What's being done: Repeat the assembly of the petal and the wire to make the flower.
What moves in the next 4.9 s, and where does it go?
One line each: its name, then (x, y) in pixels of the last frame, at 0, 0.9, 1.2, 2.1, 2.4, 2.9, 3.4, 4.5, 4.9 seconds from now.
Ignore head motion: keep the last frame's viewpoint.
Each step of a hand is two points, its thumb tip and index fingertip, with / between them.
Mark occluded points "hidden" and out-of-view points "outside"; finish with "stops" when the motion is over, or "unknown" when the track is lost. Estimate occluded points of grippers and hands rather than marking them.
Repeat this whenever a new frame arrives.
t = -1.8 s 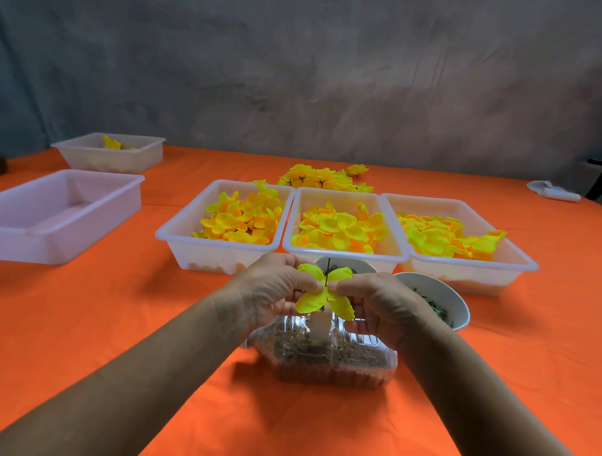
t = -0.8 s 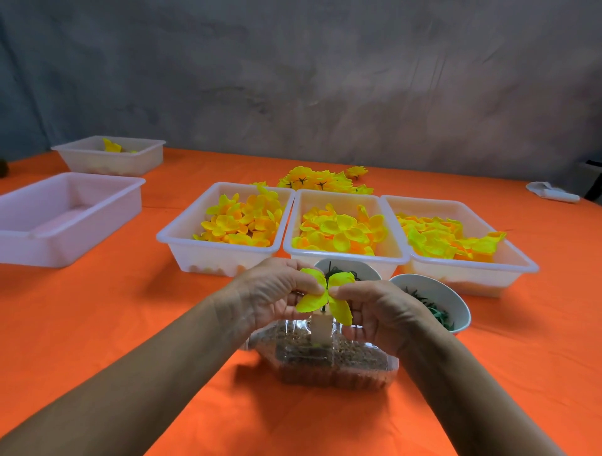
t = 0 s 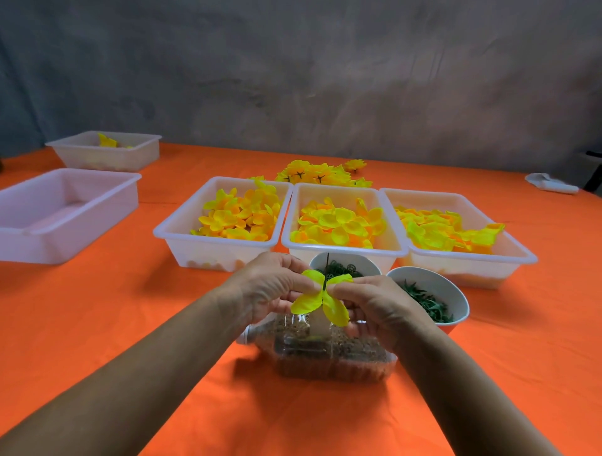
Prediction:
small yellow four-petal piece: (323, 292) (323, 298) (325, 305) (325, 303) stops
green plastic ring spacer: hidden hidden hidden hidden hidden hidden (331, 265) (344, 253) (344, 245)
left hand: (319, 293)/(316, 275) (317, 291)/(315, 265) (332, 292)/(333, 282) (323, 296)/(328, 283) (322, 295)/(322, 286) (324, 294)/(325, 287) (323, 294)/(324, 287) (324, 294)/(325, 288) (327, 280)/(327, 268)
right hand: (322, 291)/(324, 296) (328, 294)/(332, 268) (324, 291)/(326, 279) (352, 270)/(347, 263) (340, 280)/(328, 274) (334, 272)/(324, 262) (333, 266)/(333, 268) (346, 261)/(339, 243) (346, 254)/(339, 241)

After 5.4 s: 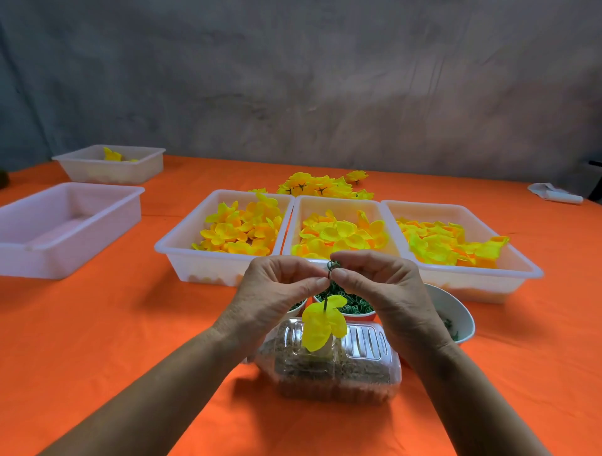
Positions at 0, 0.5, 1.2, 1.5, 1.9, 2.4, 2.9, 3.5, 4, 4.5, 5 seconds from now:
green plastic ring spacer: (334, 266) (324, 272) (327, 275) (328, 277) (325, 279) (326, 282) (325, 298) (325, 303) (325, 304) (323, 308) (325, 309)
left hand: (329, 283)/(332, 276) (335, 283)/(336, 277) (335, 287)/(336, 282) (333, 289)/(332, 285) (320, 275)/(325, 284) (320, 282)/(321, 286) (318, 292)/(318, 300) (317, 301)/(318, 300) (319, 296)/(319, 296) (317, 307)/(322, 311) (320, 302)/(321, 299)
right hand: (336, 277)/(331, 258) (326, 282)/(321, 263) (328, 287)/(322, 267) (327, 289)/(323, 271) (323, 291)/(318, 276) (324, 291)/(322, 276) (322, 304)/(318, 295) (322, 312)/(322, 303) (330, 305)/(319, 296) (316, 315)/(317, 309) (328, 306)/(324, 299)

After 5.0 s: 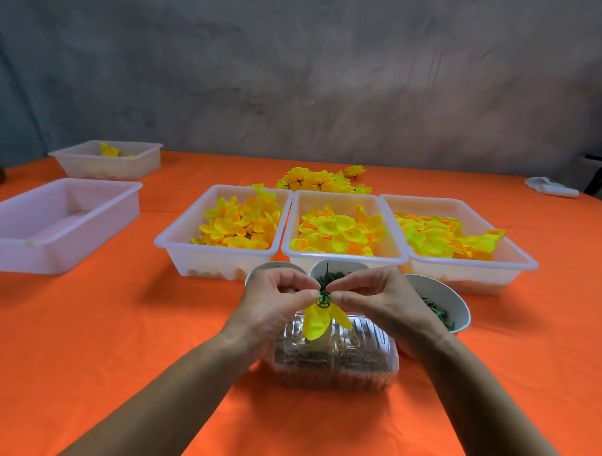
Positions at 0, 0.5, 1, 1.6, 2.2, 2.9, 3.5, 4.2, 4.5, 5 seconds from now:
large yellow four-petal piece: (340, 232) (340, 232) (340, 232) (340, 232) (340, 232) (334, 228) (341, 217) (331, 239) (333, 247) (335, 245)
left hand: (319, 294)/(320, 291) (327, 303)/(324, 300) (332, 299)/(326, 293) (332, 303)/(324, 301) (341, 306)/(331, 300) (336, 307)/(330, 301) (336, 309)/(332, 301) (317, 245)/(305, 220) (325, 248)/(321, 229) (318, 243)/(317, 239)
right hand: (327, 297)/(323, 290) (322, 300)/(322, 302) (326, 299)/(324, 300) (340, 267)/(339, 269) (334, 245)/(335, 256) (330, 249)/(329, 237) (344, 210)/(342, 210) (328, 229)/(327, 226) (329, 240)/(327, 237) (338, 255)/(335, 245)

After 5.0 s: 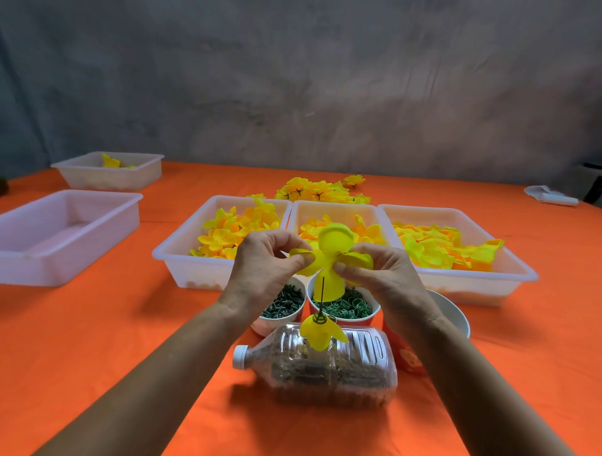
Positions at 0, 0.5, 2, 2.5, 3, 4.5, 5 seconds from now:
large yellow four-petal piece: (330, 260) (324, 262) (320, 286) (325, 290) (325, 290) (322, 295) (330, 306)
left hand: (315, 256)/(313, 252) (309, 258)/(306, 256) (313, 281)/(318, 269) (313, 270)/(311, 279) (313, 274)/(311, 278) (316, 294)/(312, 285) (311, 294)/(313, 298)
right hand: (335, 269)/(331, 259) (329, 269)/(320, 265) (325, 282)/(322, 276) (327, 285)/(328, 279) (327, 284)/(330, 279) (331, 287)/(325, 285) (341, 299)/(337, 278)

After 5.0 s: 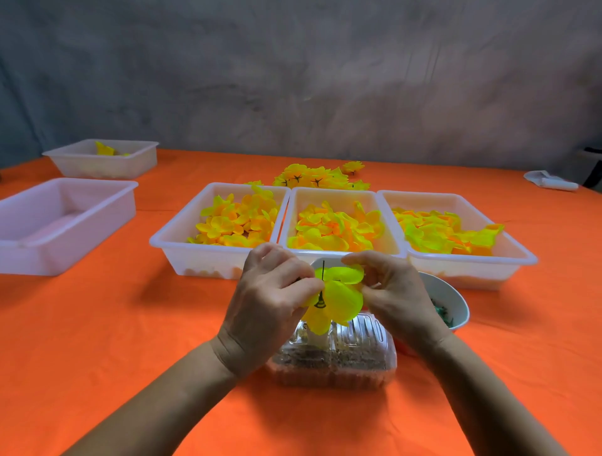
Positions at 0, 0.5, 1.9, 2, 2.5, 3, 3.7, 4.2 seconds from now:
large yellow four-petal piece: (330, 290) (329, 298) (326, 311) (326, 314) (324, 315) (327, 313) stops
large yellow four-petal piece: hidden hidden hidden hidden hidden hidden (327, 228) (345, 215)
left hand: (311, 279)/(313, 282) (315, 272)/(315, 285) (320, 315)/(315, 303) (325, 304)/(315, 309) (331, 298)/(323, 297) (330, 297)/(319, 300) stops
right hand: (341, 284)/(337, 263) (320, 280)/(326, 253) (320, 300)/(320, 280) (320, 300)/(320, 280) (331, 305)/(328, 287) (353, 243)/(347, 237) (328, 240)/(327, 235) (349, 225)/(351, 221)

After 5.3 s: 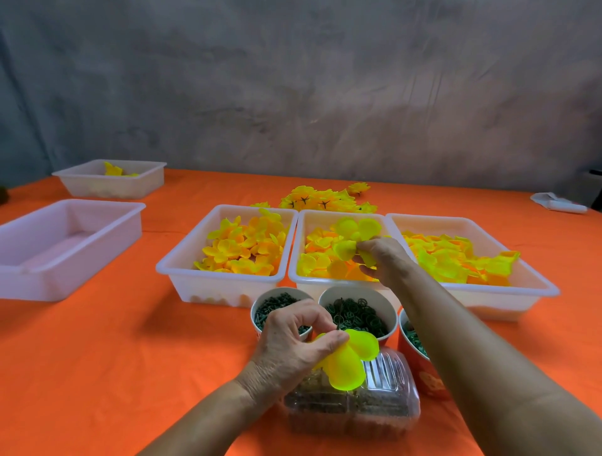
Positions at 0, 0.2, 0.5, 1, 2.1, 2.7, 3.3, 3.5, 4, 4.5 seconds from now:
large yellow four-petal piece: (357, 238) (358, 241) (361, 246) (366, 243) (363, 269) (358, 265) (346, 276) (342, 276) (347, 280) (339, 293)
left hand: (347, 330)/(335, 335) (346, 331)/(335, 336) (347, 330)/(334, 336) (346, 332)/(336, 337) (329, 332)/(335, 322) (346, 262)/(332, 251) (348, 281)/(340, 268) (339, 275)/(335, 266) (350, 286)/(343, 277) (338, 289)/(338, 289)
right hand: (356, 248)/(360, 244) (356, 250)/(361, 241) (355, 250)/(365, 254) (358, 248)/(364, 243) (358, 272)/(370, 270) (356, 267)/(363, 259) (348, 279)/(337, 264) (347, 284)/(339, 267) (342, 279)/(339, 279) (333, 292)/(334, 292)

